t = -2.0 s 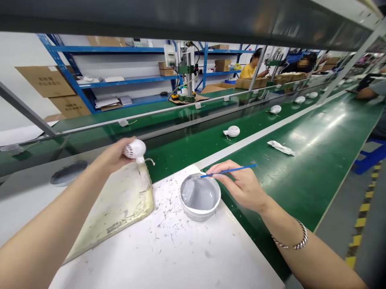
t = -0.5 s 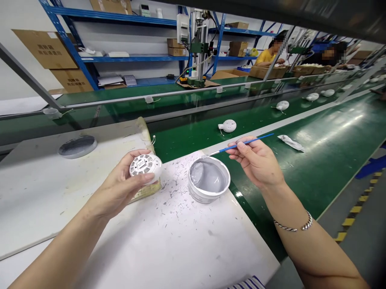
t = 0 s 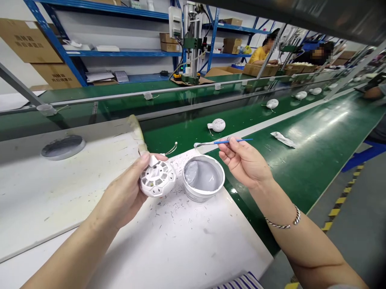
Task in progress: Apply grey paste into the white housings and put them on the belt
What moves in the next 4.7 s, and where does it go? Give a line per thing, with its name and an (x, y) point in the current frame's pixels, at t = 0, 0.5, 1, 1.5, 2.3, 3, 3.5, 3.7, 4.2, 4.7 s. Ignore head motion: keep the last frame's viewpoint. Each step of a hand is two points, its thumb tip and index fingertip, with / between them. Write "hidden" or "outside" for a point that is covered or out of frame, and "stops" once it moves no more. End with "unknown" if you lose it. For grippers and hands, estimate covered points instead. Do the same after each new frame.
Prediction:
blue-handled paste brush: (224, 142) (208, 152) (227, 167) (272, 150) (272, 164) (226, 188) (203, 201) (202, 201) (249, 177) (240, 155)
round white housing with wires: (157, 178) (168, 189) (167, 181) (165, 181) (161, 184) (172, 198) (172, 204) (172, 204) hidden hidden
left hand: (152, 152)/(165, 159) (163, 163)/(177, 167) (169, 174)/(173, 161) (170, 180)/(169, 163) (165, 178)/(163, 168) (191, 211)/(179, 176) (191, 217)/(180, 183) (191, 214)/(181, 182) unknown
right hand: (228, 136)/(227, 140) (215, 143)/(216, 149) (214, 167)/(216, 168) (263, 149)/(269, 146) (256, 159)/(268, 160) (216, 186)/(204, 185) (203, 206)/(183, 210) (202, 206)/(182, 210) (230, 168)/(224, 160) (224, 158)/(218, 156)

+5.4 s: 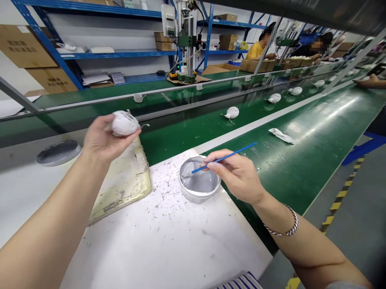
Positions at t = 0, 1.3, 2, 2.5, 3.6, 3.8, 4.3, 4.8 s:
blue-handled paste brush: (220, 159) (228, 144) (218, 147) (224, 145) (218, 176) (219, 217) (221, 170) (219, 164)
round white housing with wires: (125, 124) (126, 164) (148, 167) (151, 172) (147, 191) (147, 192) (153, 196) (156, 199)
left hand: (128, 117)/(129, 119) (144, 154)/(143, 141) (164, 173)/(154, 154) (167, 175)/(156, 156) (151, 160)/(153, 165) (152, 161)/(153, 167) (156, 164)/(160, 172) (160, 168)/(163, 173)
right hand: (208, 164)/(205, 165) (232, 138)/(234, 141) (225, 141)/(227, 144) (229, 139)/(230, 143) (203, 179)/(206, 179) (204, 207)/(188, 231) (213, 171)/(219, 169) (223, 156)/(226, 163)

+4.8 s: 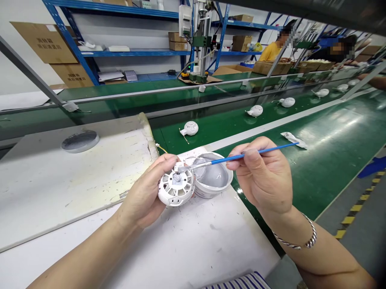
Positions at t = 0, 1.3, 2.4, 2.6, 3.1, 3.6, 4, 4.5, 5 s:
blue-handled paste brush: (240, 157) (267, 187) (224, 202) (224, 203) (256, 166) (255, 150) (237, 159) (233, 150) (247, 139)
round white housing with wires: (176, 185) (181, 202) (179, 192) (183, 194) hidden hidden hidden hidden hidden
round white housing with wires: (191, 128) (191, 128) (191, 128) (191, 128) (191, 128) (191, 128) (174, 132) (159, 110) (166, 146)
left hand: (178, 159)/(180, 164) (188, 169)/(191, 181) (196, 203)/(182, 178) (194, 196)/(184, 175) unknown
right hand: (245, 148)/(246, 156) (233, 196)/(224, 190) (223, 210)/(198, 204) (225, 211)/(199, 205) (240, 159)/(233, 149) (233, 154)/(229, 153) (221, 161)/(215, 160) (223, 152)/(221, 152) (239, 138)/(238, 140)

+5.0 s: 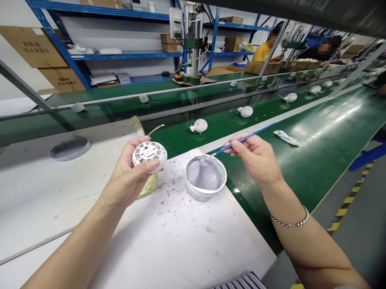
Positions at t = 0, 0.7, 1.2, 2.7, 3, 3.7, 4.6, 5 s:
blue-handled paste brush: (238, 141) (225, 145) (226, 167) (252, 151) (240, 157) (225, 156) (231, 142) (227, 145)
round white housing with wires: (150, 155) (159, 177) (170, 186) hidden hidden hidden hidden hidden
round white housing with wires: (200, 126) (200, 126) (200, 126) (200, 126) (200, 126) (141, 121) (142, 149) (149, 156)
left hand: (162, 161)/(150, 140) (151, 152)/(163, 155) (177, 184)/(176, 168) unknown
right hand: (230, 140)/(230, 141) (229, 138)/(229, 143) (217, 168)/(221, 168) (232, 154)/(232, 152) (222, 161)/(218, 159) (212, 161)/(211, 164) (232, 139)/(234, 139) (231, 138)/(233, 144)

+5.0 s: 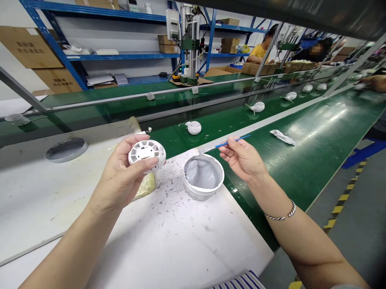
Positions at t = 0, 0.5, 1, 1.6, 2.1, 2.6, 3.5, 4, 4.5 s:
blue-handled paste brush: (224, 144) (227, 142) (224, 167) (253, 189) (228, 162) (217, 212) (216, 208) (254, 176) (250, 151)
round white housing with wires: (147, 155) (163, 174) (169, 184) (169, 188) (173, 200) (182, 236) (180, 198) hidden hidden
left hand: (160, 158)/(148, 138) (168, 159)/(167, 158) (169, 158)/(176, 168) (169, 161)/(178, 170) (174, 165)/(184, 178) (175, 190)/(200, 214) (190, 196)/(187, 177) unknown
right hand: (228, 137)/(230, 143) (230, 136)/(231, 139) (215, 170)/(221, 168) (227, 191)/(230, 193) (234, 159)/(238, 160) (195, 219)/(187, 213) (218, 210)/(191, 201) (228, 163)/(224, 154) (221, 155)/(224, 153)

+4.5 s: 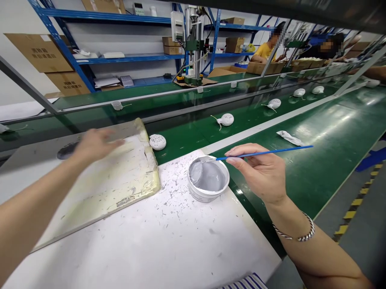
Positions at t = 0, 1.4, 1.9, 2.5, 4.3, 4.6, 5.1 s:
blue-handled paste brush: (256, 153) (227, 149) (234, 147) (230, 149) (273, 149) (256, 152) (235, 163)
round white housing with wires: (157, 142) (142, 149) (163, 166) (167, 180) hidden hidden hidden
round white housing with wires: (227, 120) (227, 120) (227, 120) (227, 120) (227, 120) (227, 120) (166, 136)
right hand: (226, 158)/(229, 156) (228, 142)/(228, 148) (227, 145)/(229, 147) (232, 142)/(234, 148) (253, 146)/(264, 147) (234, 152)/(240, 152) (215, 167)/(217, 168)

